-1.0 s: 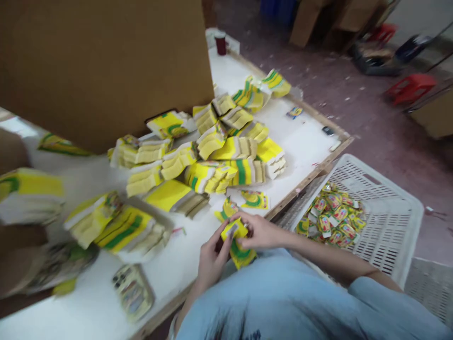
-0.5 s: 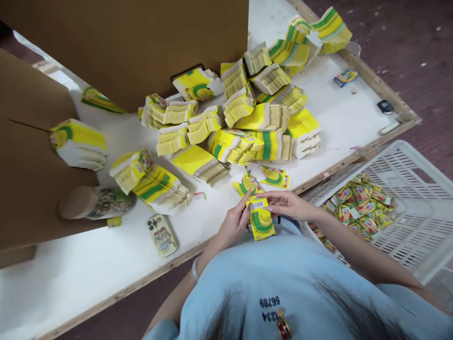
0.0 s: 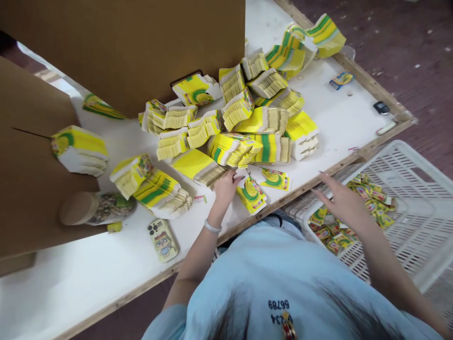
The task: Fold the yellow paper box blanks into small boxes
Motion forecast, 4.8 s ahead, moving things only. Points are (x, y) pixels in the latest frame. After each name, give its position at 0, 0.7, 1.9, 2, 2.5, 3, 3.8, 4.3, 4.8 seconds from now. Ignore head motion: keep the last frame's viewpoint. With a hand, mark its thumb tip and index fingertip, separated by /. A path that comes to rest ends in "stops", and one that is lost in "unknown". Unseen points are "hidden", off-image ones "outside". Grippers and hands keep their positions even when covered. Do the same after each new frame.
yellow paper box: (250, 192) (243, 193) (261, 223) (261, 222) (261, 220) (262, 218) hidden hidden hidden
yellow paper box: hidden hidden (244, 187) (244, 187) (244, 187) (244, 187) (248, 191) (243, 194) (251, 199)
left hand: (240, 176)/(235, 177) (253, 217)/(235, 180) (250, 218)/(254, 207) (249, 211)/(254, 208) (254, 212)/(256, 202) (256, 212)/(257, 200) (236, 177)/(234, 181) (230, 194)/(232, 210) (266, 222)/(245, 182)
right hand: (317, 191)/(319, 177) (247, 191)/(244, 181) (259, 205)/(259, 207) (262, 202)/(262, 208) (261, 217)/(254, 201) (264, 218)/(254, 199) (310, 185)/(311, 171) (243, 192)/(240, 185) (256, 194)/(246, 188)

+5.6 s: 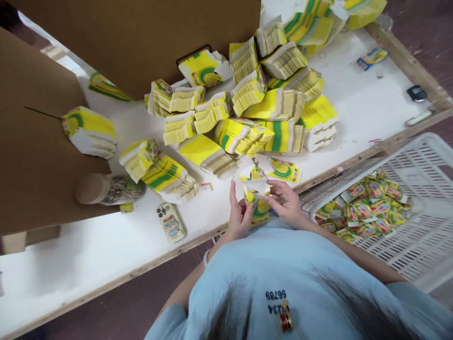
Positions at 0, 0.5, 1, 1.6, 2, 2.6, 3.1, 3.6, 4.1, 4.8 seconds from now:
yellow paper box: (257, 199) (259, 208) (260, 213) (263, 211) (262, 212) hidden hidden hidden hidden hidden
yellow paper box: hidden hidden (256, 176) (256, 176) (256, 176) (255, 180) (252, 189) (257, 184) (263, 185) (260, 207)
left hand: (254, 203)/(240, 181) (255, 200)/(248, 187) (248, 199)/(259, 191) (259, 203)/(260, 191) (252, 200)/(256, 187) (243, 166)/(242, 165) (246, 196)/(245, 206) (267, 213)/(243, 169) (267, 209)/(262, 185) (260, 210)/(253, 187)
right hand: (263, 198)/(264, 185) (261, 194)/(258, 185) (264, 214)/(260, 203) (263, 215)/(254, 195) (266, 216)/(252, 195) (301, 180)/(300, 164) (253, 191)/(250, 177) (258, 182)/(254, 168) (267, 183)/(260, 172) (264, 194)/(262, 195)

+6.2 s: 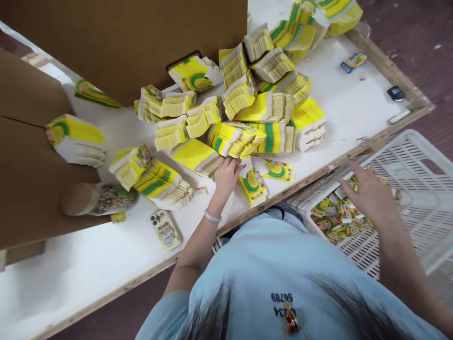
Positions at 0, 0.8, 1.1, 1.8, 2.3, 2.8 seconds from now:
yellow paper box: (251, 183) (248, 184) (250, 186) (253, 188) (257, 199) (265, 207)
left hand: (243, 164)/(239, 165) (244, 191)/(232, 173) (255, 205)/(238, 181) (259, 207)/(257, 184) (257, 209)/(257, 188) (257, 205)/(248, 180)
right hand: (341, 177)/(347, 160) (259, 183)/(258, 172) (252, 179)/(251, 181) (256, 180)/(252, 179) (263, 195)/(266, 182) (271, 196)/(266, 178)

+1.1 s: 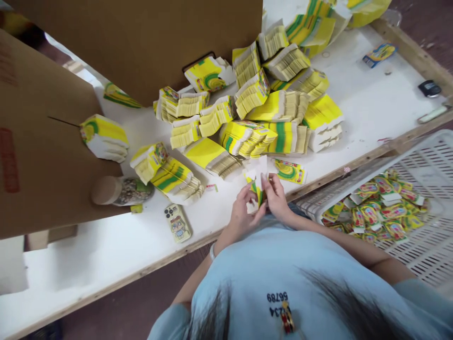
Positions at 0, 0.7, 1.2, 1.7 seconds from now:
yellow paper box: (258, 185) (261, 188) (266, 198) (273, 207)
left hand: (263, 204)/(247, 179) (267, 207)/(265, 183) (264, 208)/(265, 188) (265, 204)/(257, 179)
right hand: (261, 178)/(260, 180) (265, 180)/(260, 178) (271, 194)/(275, 182) (279, 196)/(275, 178)

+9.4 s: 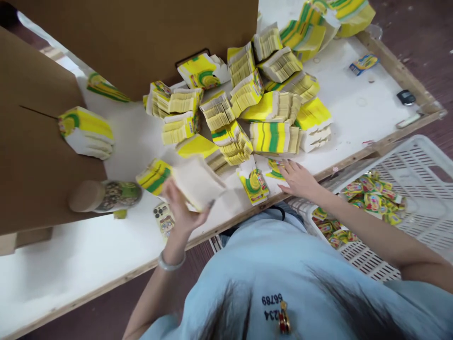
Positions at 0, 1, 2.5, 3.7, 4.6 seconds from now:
stack of yellow box blanks: (196, 184) (220, 196) (203, 206) (248, 202) (233, 206)
left hand: (210, 205)/(202, 180) (217, 213)/(222, 215) unknown
right hand: (282, 180)/(280, 167) (222, 159)/(221, 135) (225, 208)/(228, 206) (263, 190)/(250, 177) (279, 172)/(273, 164)

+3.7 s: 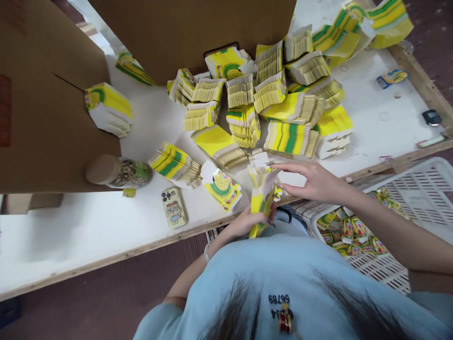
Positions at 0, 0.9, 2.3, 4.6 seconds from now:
stack of yellow box blanks: (262, 196) (249, 197) (249, 215) (278, 180)
left hand: (269, 223)/(274, 212) (232, 198)/(239, 191) (257, 212)/(265, 211) (250, 173)/(240, 169)
right hand: (279, 186)/(267, 171) (300, 170)/(297, 160) (261, 197)/(253, 196) (287, 174)/(284, 174)

